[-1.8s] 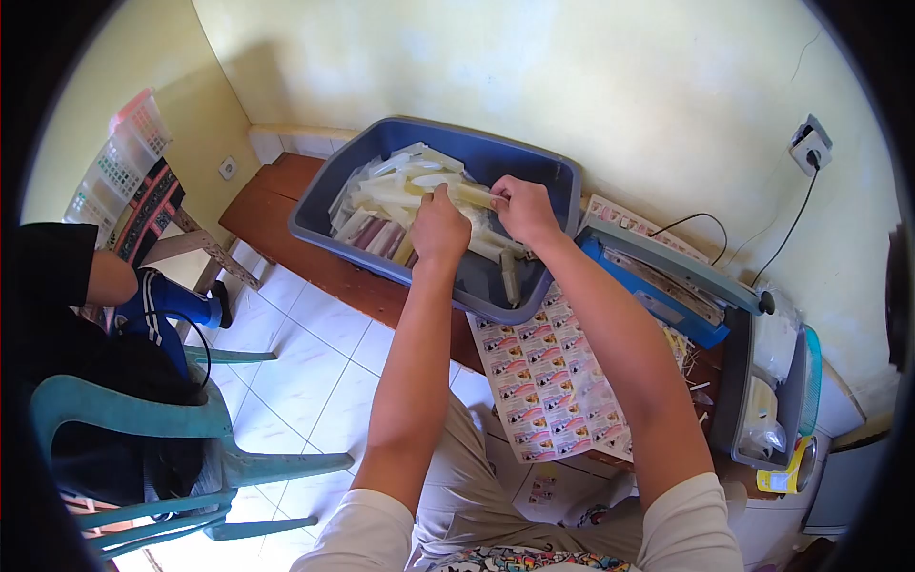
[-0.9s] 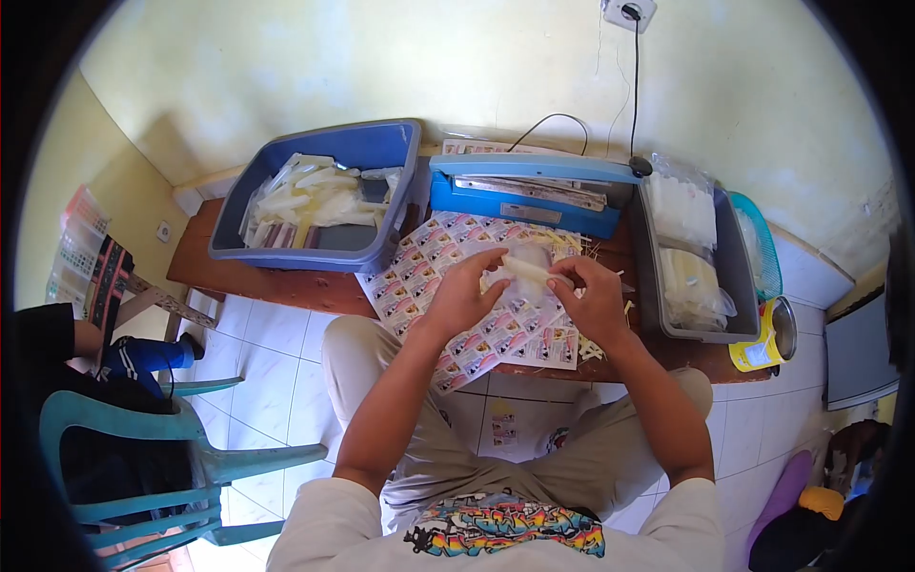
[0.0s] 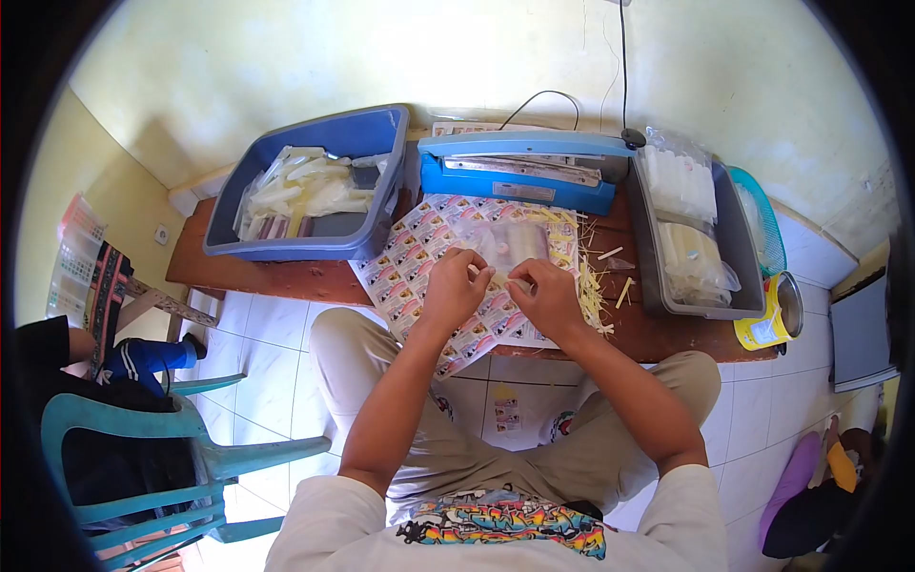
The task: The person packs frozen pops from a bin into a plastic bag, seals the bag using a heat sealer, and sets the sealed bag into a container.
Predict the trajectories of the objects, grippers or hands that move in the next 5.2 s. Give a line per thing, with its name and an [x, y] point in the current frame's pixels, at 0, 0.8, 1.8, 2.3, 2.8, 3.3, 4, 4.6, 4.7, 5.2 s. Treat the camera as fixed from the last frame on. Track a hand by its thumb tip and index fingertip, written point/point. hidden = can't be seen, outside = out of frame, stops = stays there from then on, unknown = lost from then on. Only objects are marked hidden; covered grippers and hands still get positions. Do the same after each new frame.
pale yellow frozen pop: [512, 283] [479, 273] [461, 257] hidden hidden hidden hidden hidden hidden hidden
white frozen pop: hidden hidden hidden hidden hidden hidden [301, 168] [391, 163] [440, 189] [523, 291]
clear plastic bag of frozen pops: [510, 245] [505, 249] [487, 254] [487, 254] [487, 254] [487, 254] [487, 254] [487, 254] [487, 254] [504, 251]
left hand: [491, 271]/[480, 269] [469, 289]/[470, 274] [440, 252]/[438, 240] [341, 195]/[338, 185] [289, 179]/[291, 171] [291, 196]/[294, 182] [295, 194]/[298, 180] [363, 181]/[356, 160] [412, 220]/[409, 192] [480, 293]/[473, 277]
right hand: [511, 286]/[517, 278] [482, 301]/[492, 279] [490, 280]/[497, 251] [387, 219]/[389, 194] [312, 166]/[311, 150] [316, 169]/[315, 162] [308, 171]/[309, 159] [389, 169]/[397, 155] [444, 196]/[452, 182] [527, 296]/[532, 282]

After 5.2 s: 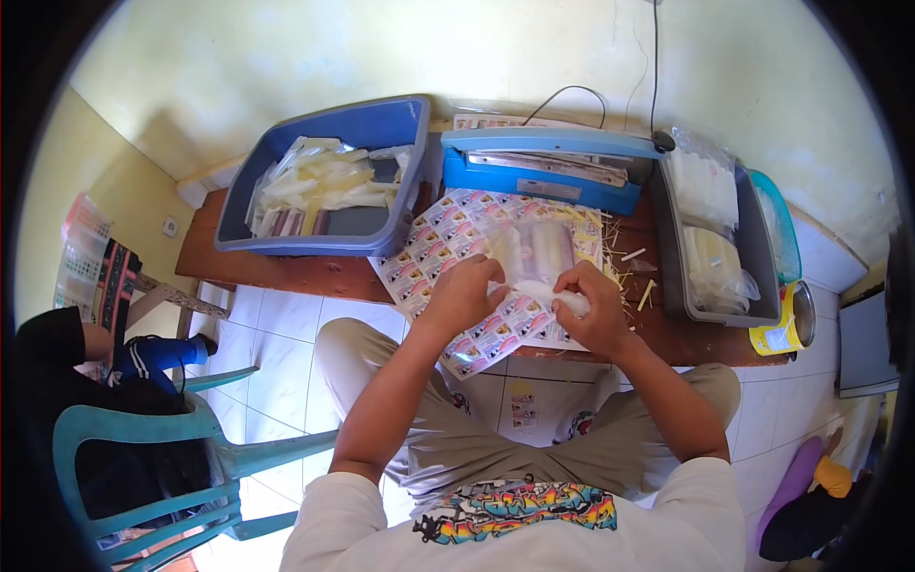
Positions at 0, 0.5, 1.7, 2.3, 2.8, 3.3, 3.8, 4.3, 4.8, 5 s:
white frozen pop: [552, 296] [522, 287] [501, 254] hidden hidden hidden hidden hidden hidden hidden
left hand: [506, 294]/[499, 278] [507, 274]/[497, 272] [491, 290]/[486, 285] [497, 280]/[499, 267] [489, 258]/[489, 243] [369, 159]/[367, 155] [301, 183]/[301, 179] [304, 195]/[305, 187] [309, 200]/[308, 193] [311, 199]/[309, 193]
right hand: [556, 301]/[561, 288] [518, 296]/[519, 279] [509, 281]/[514, 254] [556, 281]/[548, 247] [552, 268]/[551, 231] [422, 192]/[414, 152] [338, 164]/[332, 145] [333, 175]/[328, 160] stops

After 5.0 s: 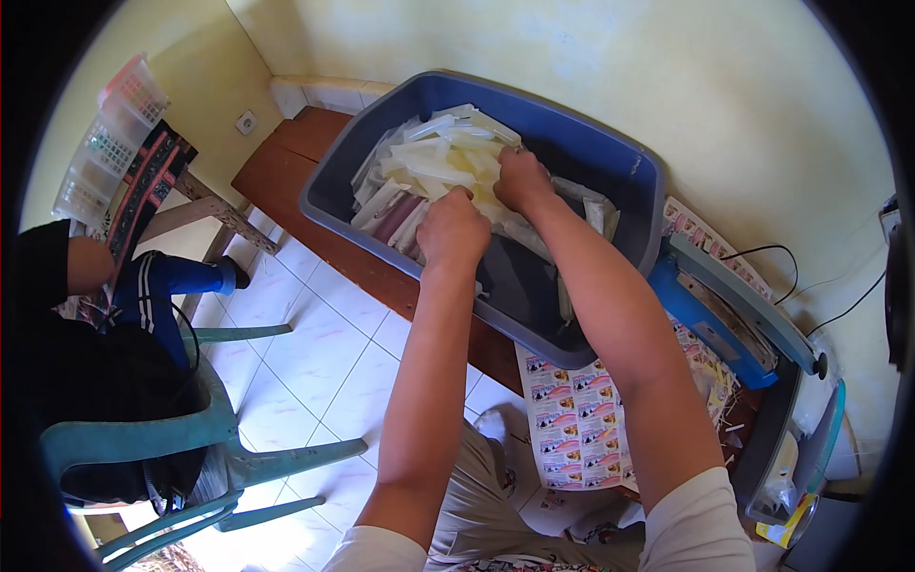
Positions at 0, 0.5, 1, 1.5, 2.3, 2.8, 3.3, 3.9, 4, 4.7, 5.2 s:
white frozen pop: hidden [506, 152] [497, 167] [670, 217] [672, 464] [652, 431] [647, 416] [651, 401] [652, 399] hidden hidden
clear plastic bag of frozen pops: [656, 395] [656, 395] [656, 395] [656, 395] [666, 389] [671, 388] [665, 387] [665, 382] [666, 379] [658, 388] [659, 395]
left hand: [471, 212]/[467, 197] [475, 202]/[469, 178] [497, 182]/[488, 171] [649, 239]/[656, 240] [634, 431]/[633, 415] [644, 436]/[638, 428] [626, 444]/[621, 435] [625, 446]/[628, 434] [624, 443]/[626, 433] [613, 441]/[641, 424] [598, 454]/[628, 435]
right hand: [503, 175]/[506, 161] [499, 159]/[509, 138] [483, 148]/[493, 130] [668, 223]/[669, 193] [668, 475]/[678, 457] [638, 447]/[656, 418] [625, 437]/[657, 418] [643, 423]/[671, 410] [644, 422]/[670, 408] [686, 467]/[700, 452] [687, 478]/[695, 466]

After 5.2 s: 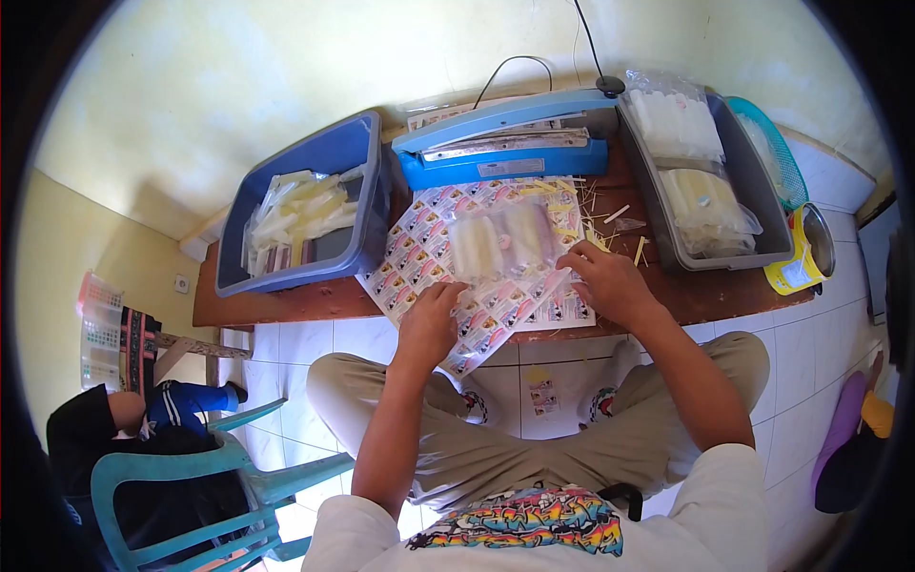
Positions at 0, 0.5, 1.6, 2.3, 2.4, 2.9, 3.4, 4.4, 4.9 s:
clear plastic bag of frozen pops: [502, 243] [501, 240] [511, 168] [513, 165] [513, 165] [512, 169] [512, 167] [523, 165] [523, 166]
blue heat sealer: [502, 144] [502, 144] [502, 144] [502, 144] [502, 144] [502, 144] [502, 144] [494, 125] [495, 124]
left hand: [456, 317]/[463, 285] [453, 275]/[453, 269] [449, 145]/[457, 147] [460, 161]/[458, 139] [464, 168]/[461, 148] [468, 171]/[468, 137] [461, 173]/[467, 145] [490, 182]/[485, 146] [494, 185]/[483, 150]
right hand: [574, 285]/[564, 268] [559, 248]/[555, 244] [569, 130]/[563, 130] [567, 134]/[568, 126] [562, 140]/[562, 129] [565, 161]/[545, 131] [569, 155]/[553, 130] [583, 56]/[585, 38] [585, 61]/[588, 43]

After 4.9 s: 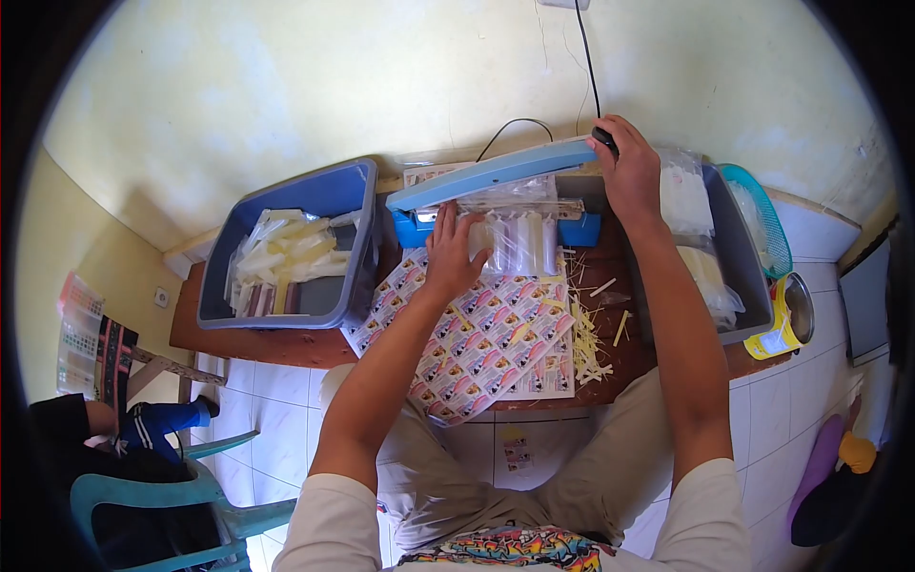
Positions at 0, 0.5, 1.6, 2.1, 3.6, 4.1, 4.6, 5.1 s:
left hand: [485, 252]/[479, 216] [495, 261]/[481, 213] [505, 268]/[481, 216] [506, 267]/[480, 216] [508, 268]/[482, 216] [481, 244]/[465, 213] [470, 240]/[450, 221] [472, 241]/[456, 222]
right hand: [593, 139]/[599, 120] [594, 142]/[602, 121] [585, 211]/[604, 166] [586, 221]/[605, 172] [587, 220]/[605, 170] [581, 210]/[602, 163] [536, 245]/[563, 223] [538, 241]/[549, 229]

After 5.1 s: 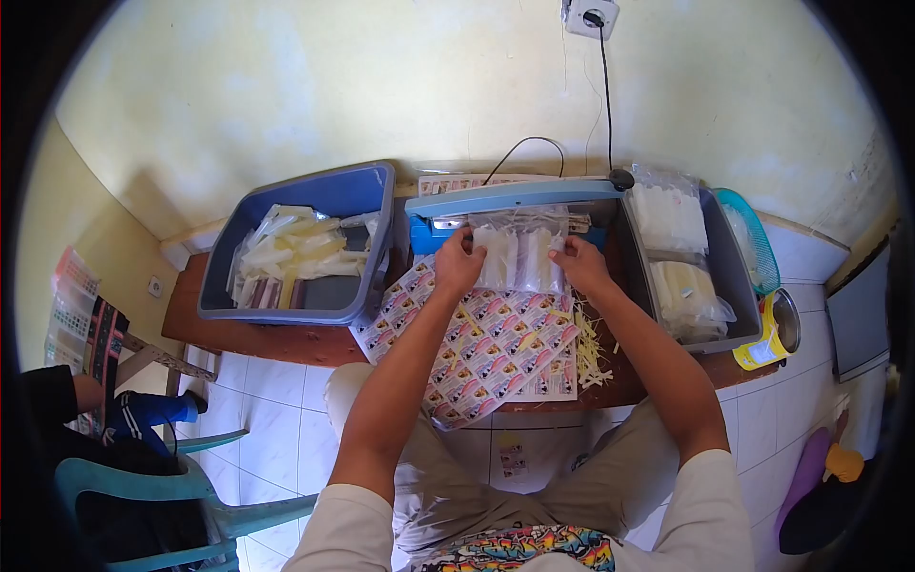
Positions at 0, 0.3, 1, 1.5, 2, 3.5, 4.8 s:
clear plastic bag of frozen pops: [518, 255] [524, 259] [660, 254] [705, 256] [700, 286] [697, 276] [681, 277]
left hand: [485, 249]/[470, 230] [490, 255]/[482, 232] [614, 255]/[614, 222] [670, 251]/[674, 238] [659, 278]/[665, 272] [664, 314]/[684, 292] [495, 312]/[493, 299]
right hand: [546, 253]/[556, 243] [559, 260]/[565, 245] [698, 268]/[702, 247] [724, 274]/[730, 261] [725, 299]/[728, 279] [715, 304]/[713, 284] [541, 315]/[541, 286]

